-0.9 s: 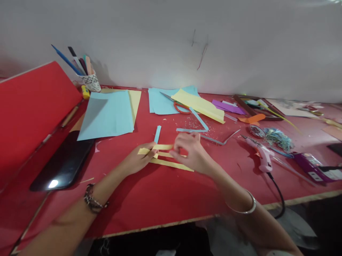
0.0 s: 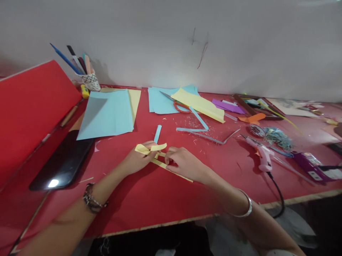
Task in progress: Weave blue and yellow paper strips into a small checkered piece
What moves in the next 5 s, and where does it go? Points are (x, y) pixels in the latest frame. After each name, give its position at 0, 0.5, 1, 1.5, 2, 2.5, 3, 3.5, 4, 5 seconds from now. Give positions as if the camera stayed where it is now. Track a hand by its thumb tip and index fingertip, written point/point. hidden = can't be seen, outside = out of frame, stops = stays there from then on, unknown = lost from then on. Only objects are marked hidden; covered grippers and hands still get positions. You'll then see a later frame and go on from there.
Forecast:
yellow paper strip: (163, 166) (166, 167) (168, 169) (172, 171) (173, 172) (173, 171) (173, 170) (164, 163) (173, 159) (177, 161)
yellow paper strip with curled tip: (159, 147) (165, 155) (165, 157) (167, 151) (160, 145) (167, 149) (165, 146) (158, 138) (158, 138) (170, 151)
blue paper strip: (158, 134) (157, 135) (156, 136) (155, 137) (156, 137) (156, 136) (154, 136) (150, 137) (146, 137) (149, 135)
blue paper strip: (202, 122) (202, 122) (202, 122) (202, 122) (202, 122) (198, 119) (206, 118) (178, 165) (162, 170) (169, 194)
left hand: (158, 148)/(159, 155) (157, 152)/(158, 156) (155, 154)/(158, 158) (157, 149)/(158, 158) (159, 154)/(158, 158) (158, 151)/(164, 155) (154, 148)/(159, 153) (155, 147)/(155, 155) (157, 149)/(155, 157) (158, 157)/(163, 152)
right hand: (166, 165)/(166, 167) (176, 174)/(169, 170) (176, 173)/(169, 164) (167, 151)/(162, 151) (162, 150)/(157, 151) (200, 127)/(195, 126) (209, 128)/(204, 129) (175, 169)/(171, 169) (164, 172)/(159, 175) (163, 184)/(161, 181)

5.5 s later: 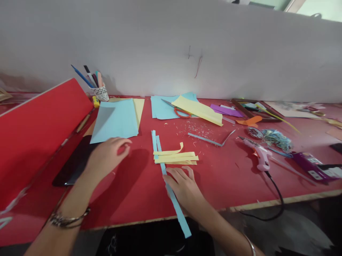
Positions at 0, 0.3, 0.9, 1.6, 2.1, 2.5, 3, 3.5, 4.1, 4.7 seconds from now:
yellow paper strip: (176, 160) (176, 160) (182, 160) (186, 165) (186, 164) (186, 164) (176, 161) stops
yellow paper strip with curled tip: (170, 152) (170, 152) (177, 151) (182, 149) (181, 149) (182, 149) (180, 149) (172, 149) stops
blue paper strip: (170, 190) (170, 189) (170, 189) (169, 189) (169, 189) (169, 190) (169, 190) (169, 190) (168, 191) (162, 185)
left hand: (127, 148)/(129, 147) (102, 150)/(93, 143) (170, 155)/(174, 155) (180, 161)/(181, 156) (180, 160)/(181, 156) (178, 157)/(180, 158) (174, 152)/(176, 154) (163, 146)/(167, 143) (147, 147)/(151, 142) (146, 151)/(150, 149)
right hand: (170, 183)/(163, 179) (171, 183)/(163, 180) (171, 181)/(164, 181) (171, 183)/(163, 180) (173, 183)/(163, 180) (173, 183)/(163, 180) (172, 183)/(162, 178) (172, 184)/(162, 179) (170, 183)/(162, 178) (168, 193)/(162, 196)

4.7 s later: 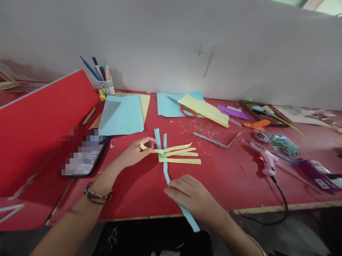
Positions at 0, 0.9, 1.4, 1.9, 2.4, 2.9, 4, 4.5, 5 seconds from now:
yellow paper strip: (181, 161) (181, 161) (176, 161) (180, 161) (175, 161) (173, 162) (173, 160) (174, 160) (163, 161)
yellow paper strip with curled tip: (176, 148) (172, 149) (167, 152) (175, 150) (172, 154) (170, 154) (172, 152) (177, 150) (177, 146)
blue paper strip: (169, 183) (165, 152) (165, 153) (164, 152) (164, 152) (165, 152) (163, 145) stops
left hand: (152, 148)/(156, 146) (152, 148)/(157, 145) (156, 146)/(159, 143) (162, 154)/(163, 144) (163, 162)/(162, 154) stops
right hand: (174, 191)/(167, 194) (169, 148)/(166, 139) (170, 162)/(165, 161) (185, 151)/(182, 153) (166, 172)/(168, 154) (165, 174)/(164, 160) (166, 165)/(164, 162) (168, 160)/(166, 165) (169, 162)/(165, 161)

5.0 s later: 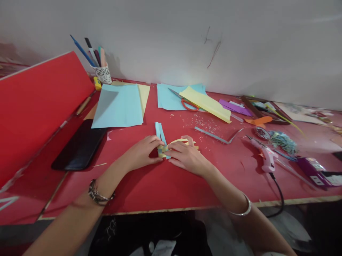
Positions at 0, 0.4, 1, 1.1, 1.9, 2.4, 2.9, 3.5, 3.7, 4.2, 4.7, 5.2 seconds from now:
yellow paper strip: (162, 156) (162, 155) (176, 154) (176, 153) (177, 155) (178, 154) (177, 155) (177, 155) (176, 155) (175, 156) (176, 155) (172, 155)
yellow paper strip with curled tip: (177, 141) (177, 143) (172, 144) (173, 133) (170, 149) (170, 149) (170, 150) (172, 150) (172, 151) (170, 151) (174, 150) (175, 151)
blue paper strip: (158, 132) (158, 132) (156, 132) (156, 131) (157, 132) (157, 132) (157, 133) (157, 133) (157, 133) (159, 133) (165, 133) (167, 132)
left hand: (162, 158)/(164, 149) (162, 158)/(164, 150) (162, 159)/(165, 149) (161, 158)/(164, 149) (163, 160)/(161, 157) (162, 160)/(161, 156) (162, 160)/(162, 155) (162, 160)/(162, 155) (162, 161)/(161, 156) (161, 159)/(160, 154) (160, 154)/(163, 149) (161, 153)/(162, 146)

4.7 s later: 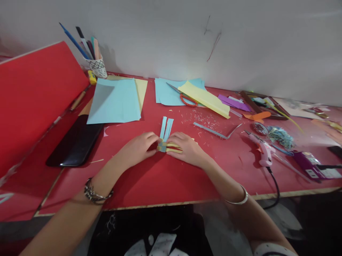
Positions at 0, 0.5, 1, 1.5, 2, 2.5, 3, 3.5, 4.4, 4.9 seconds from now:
yellow paper strip: (174, 150) (171, 151) (174, 151) (175, 152) (181, 153) (177, 153) (176, 153) (179, 152) (181, 157) (183, 158)
yellow paper strip with curled tip: (173, 145) (174, 146) (177, 146) (178, 147) (179, 146) (177, 145) (177, 145) (177, 146) (177, 151) (178, 151)
blue paper strip: (167, 134) (168, 135) (168, 135) (169, 136) (169, 136) (170, 135) (170, 134) (169, 135) (167, 139) (167, 141)
left hand: (158, 149)/(161, 145) (159, 148)/(161, 142) (160, 149)/(163, 141) (160, 150)/(164, 146) (161, 150)/(164, 147) (161, 152)/(165, 143) (161, 152)/(166, 145) (162, 152)/(166, 146) (168, 159)/(170, 148) (166, 160)/(167, 148)
right hand: (167, 152)/(166, 147) (171, 149)/(169, 147) (177, 147)/(173, 146) (175, 150)/(178, 150) (188, 145)/(193, 151) (181, 149)/(178, 146) (176, 146)/(181, 149) (180, 139)/(191, 147) (178, 146)/(181, 152) (179, 146)/(181, 151)

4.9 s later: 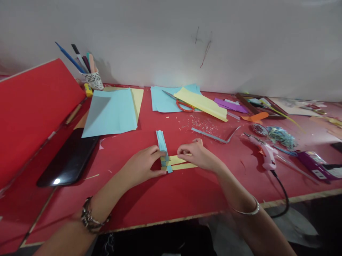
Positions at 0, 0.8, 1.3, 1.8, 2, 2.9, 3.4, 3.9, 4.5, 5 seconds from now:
yellow paper strip: (183, 166) (184, 168) (184, 169) (184, 168) (186, 168) (176, 170) stops
yellow paper strip with curled tip: (177, 160) (177, 162) (177, 162) (178, 161) (183, 159) (183, 158) (181, 159) (173, 162) (172, 165) (173, 166)
left hand: (165, 171)/(166, 157) (165, 173)/(162, 163) (164, 174)/(161, 168) stops
right hand: (177, 155)/(180, 160) (177, 156)/(179, 161) (177, 156)/(180, 160) (180, 154)/(182, 156) (198, 151)/(198, 152) (183, 168)/(175, 163) (182, 165)/(173, 164) (179, 167)/(173, 168) (168, 178)/(168, 170) (168, 175)/(169, 174)

